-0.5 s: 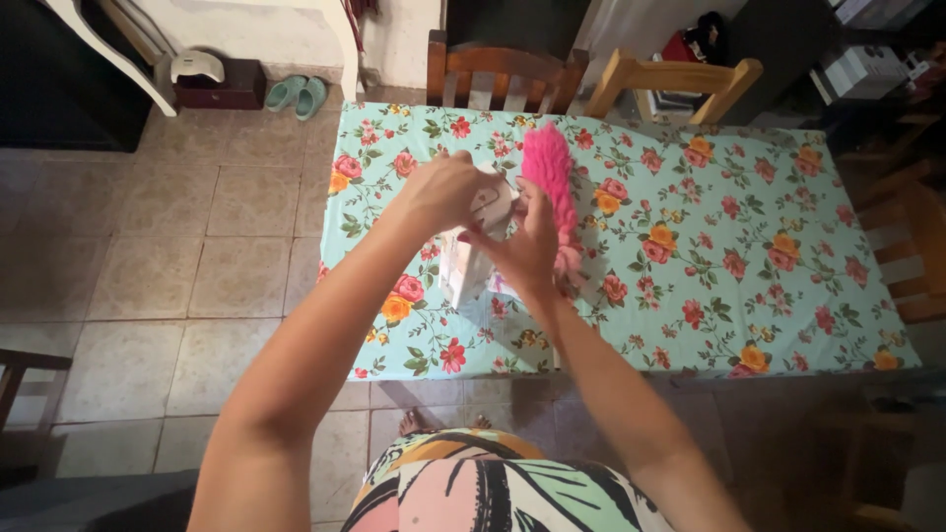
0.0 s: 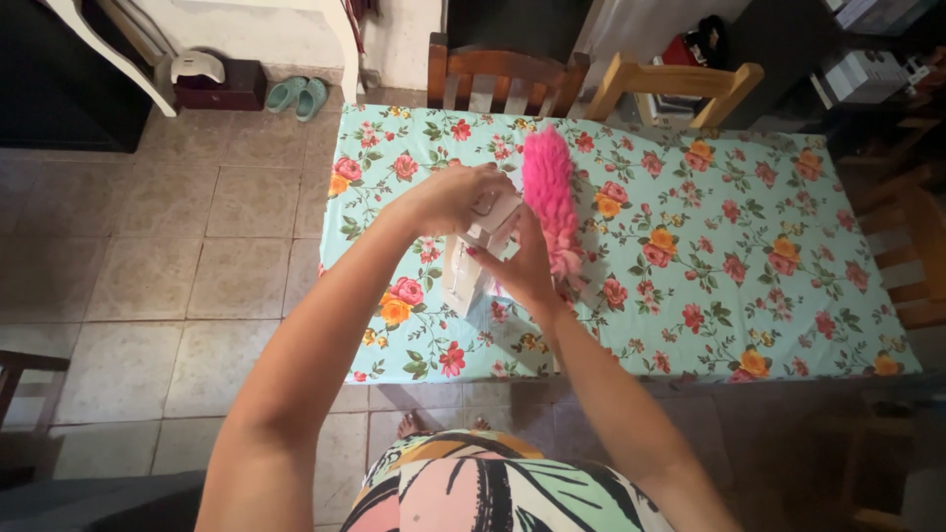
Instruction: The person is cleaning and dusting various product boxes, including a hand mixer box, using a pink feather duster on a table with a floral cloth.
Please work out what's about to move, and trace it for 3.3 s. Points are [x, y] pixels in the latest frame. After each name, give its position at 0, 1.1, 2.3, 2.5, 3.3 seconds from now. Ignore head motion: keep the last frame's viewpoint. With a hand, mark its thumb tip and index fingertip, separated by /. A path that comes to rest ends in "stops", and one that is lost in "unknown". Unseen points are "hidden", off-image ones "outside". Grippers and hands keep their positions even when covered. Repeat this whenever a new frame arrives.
white product box: [476, 251] [474, 256] [476, 270] [467, 272] [451, 283]
left hand: [465, 225]/[510, 196] [478, 249]/[463, 221] [475, 257]/[484, 231] [462, 257]/[475, 221] [444, 283]/[441, 228]
right hand: [462, 251]/[503, 196] [444, 267]/[491, 228] [446, 279]/[484, 227] [437, 278]/[472, 225] [422, 294]/[454, 244]

